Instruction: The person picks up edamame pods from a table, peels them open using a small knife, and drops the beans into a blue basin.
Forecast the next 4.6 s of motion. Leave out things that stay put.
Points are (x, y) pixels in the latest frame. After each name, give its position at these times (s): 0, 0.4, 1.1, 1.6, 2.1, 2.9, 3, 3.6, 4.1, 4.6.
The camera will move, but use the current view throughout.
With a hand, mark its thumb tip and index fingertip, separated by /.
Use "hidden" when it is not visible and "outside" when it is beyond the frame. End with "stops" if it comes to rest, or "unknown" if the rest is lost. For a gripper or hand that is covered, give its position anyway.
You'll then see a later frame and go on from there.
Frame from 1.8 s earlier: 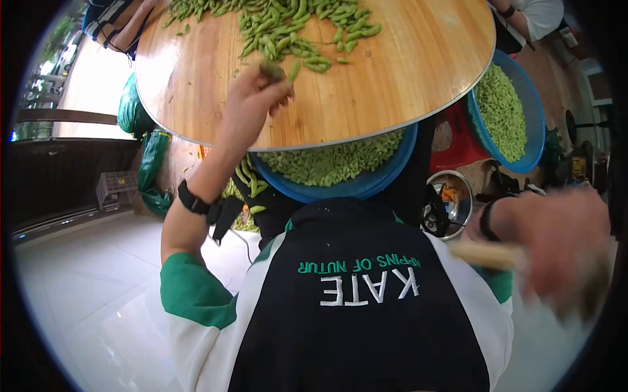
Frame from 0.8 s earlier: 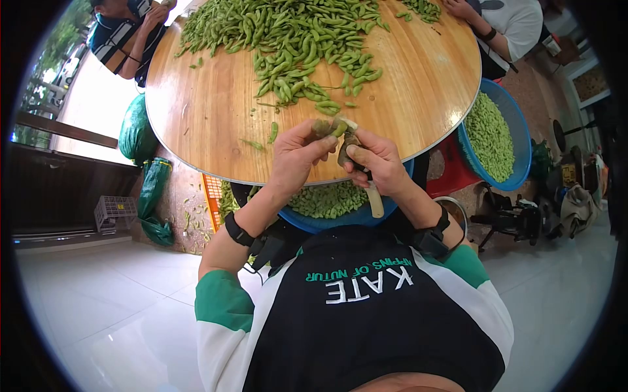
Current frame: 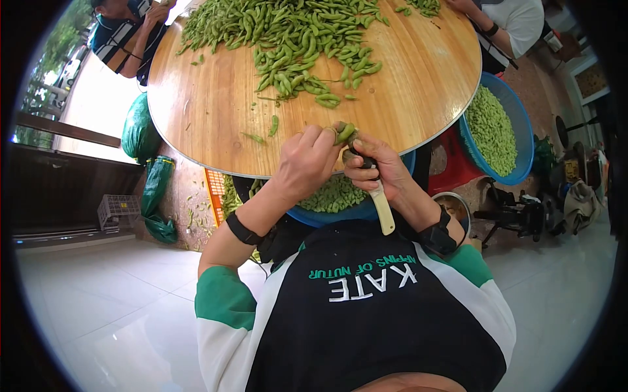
small knife with cream handle: (377, 194) (383, 196) (382, 167) (375, 180) (362, 195) (373, 187) (373, 186) (377, 186) (377, 197) (381, 200)
green edamame pod: (345, 133) (354, 132) (363, 158) (365, 180) (353, 188) hidden hidden hidden hidden hidden
green edamame pod: hidden hidden hidden hidden hidden hidden hidden (347, 127) (345, 139) (354, 144)
left hand: (340, 144)/(334, 135) (351, 145)/(337, 146) (357, 171)/(353, 170) (361, 194)/(354, 194) (352, 191)/(359, 187) (272, 118)/(267, 116) (281, 100)/(275, 99) (338, 136)/(339, 123) (342, 149)/(341, 140) (345, 149)/(345, 145)
right hand: (361, 141)/(343, 133) (370, 145)/(361, 146) (368, 164)/(371, 143) (371, 180)/(371, 171) (360, 197)/(359, 187) (360, 190)/(357, 184) (359, 190)/(356, 183) (364, 142)/(348, 130) (362, 156)/(346, 138) (369, 154)/(354, 144)

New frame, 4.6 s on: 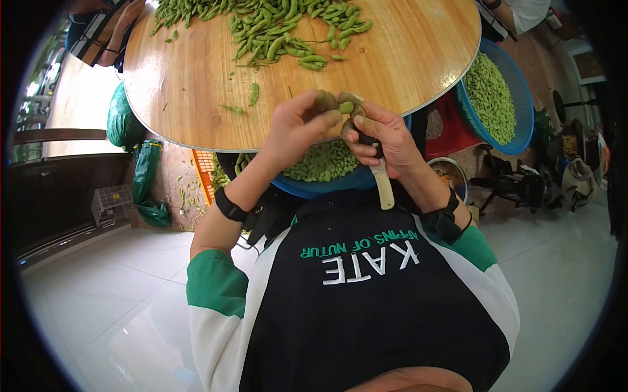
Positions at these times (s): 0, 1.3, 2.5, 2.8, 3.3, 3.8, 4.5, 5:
small knife with cream handle: (378, 171) (378, 144) (359, 151) (380, 185) (379, 184) (359, 153) (368, 157) (360, 164)
green edamame pod: (344, 108) (345, 137) (332, 144) (341, 142) (342, 142) (339, 146) (335, 142) hidden
left hand: (334, 114)/(333, 110) (337, 145)/(335, 133) (325, 134)/(331, 129) (334, 144)/(338, 145) (335, 142)/(338, 141) (331, 144)/(331, 146) (327, 142)/(332, 138) (270, 108)/(276, 95)
right hand: (362, 119)/(344, 109) (357, 146)/(363, 124) (351, 154)/(344, 132) (356, 153)/(338, 135) (358, 149)/(340, 145) (348, 159)/(335, 131) (346, 161)/(346, 147) (344, 175)/(345, 165)

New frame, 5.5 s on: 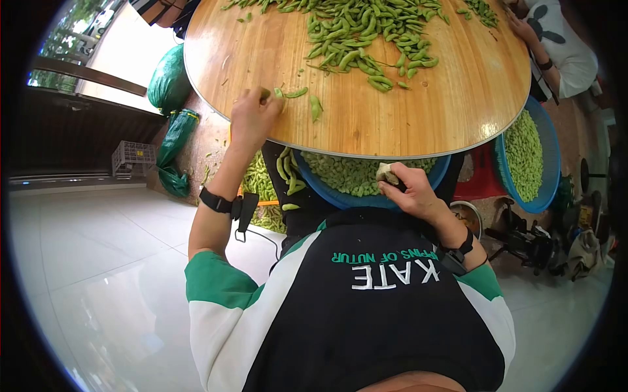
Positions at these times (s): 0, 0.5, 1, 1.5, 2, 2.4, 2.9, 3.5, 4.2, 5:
small knife with cream handle: (396, 181) (397, 183) (404, 187) (416, 200) (417, 199) (415, 202) (418, 205) (415, 205) (413, 176) (423, 200)
green edamame pod: hidden hidden hidden hidden (400, 134) (400, 137) (400, 147) (404, 141) (400, 171) hidden
thin green edamame pod: (293, 93) (303, 92) (281, 97) (260, 104) stops
left hand: (271, 103)/(270, 95) (291, 101)/(285, 95) (315, 98)/(309, 85) (327, 66)/(321, 59) (389, 140)/(393, 139) (389, 145)/(392, 145) (386, 149)/(393, 147) (392, 148)/(392, 147) (390, 180)/(385, 179) (344, 67)/(338, 60)
right hand: (381, 187)/(385, 179) (382, 188)/(386, 181) (389, 191)/(394, 183) (406, 172)/(394, 151) (413, 152)/(397, 133) (412, 157)/(395, 144) (414, 159)/(395, 150) (416, 153)/(398, 143) (404, 173)/(406, 159) (411, 167)/(401, 149)

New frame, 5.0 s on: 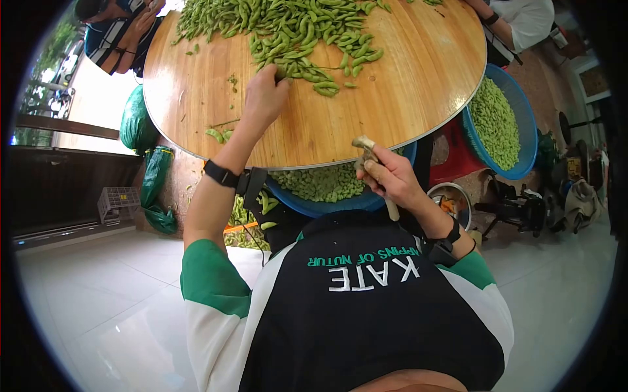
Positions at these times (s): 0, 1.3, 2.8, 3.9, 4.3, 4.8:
small knife with cream handle: (387, 196) (381, 199) (373, 170) (379, 205) (379, 201) (374, 194)
green edamame pod: (283, 74) (355, 138) (346, 159) (348, 159) (348, 161) (352, 162)
left hand: (287, 81)/(281, 76) (340, 150)/(340, 140) (349, 169)/(348, 158) (342, 163)/(346, 160) (341, 163)/(344, 160) (345, 158)/(346, 159)
right hand: (367, 166)/(355, 150) (366, 148)/(351, 145) (361, 171)/(363, 163) (363, 171)/(343, 162) (360, 173)/(345, 164) (354, 172)/(350, 155)

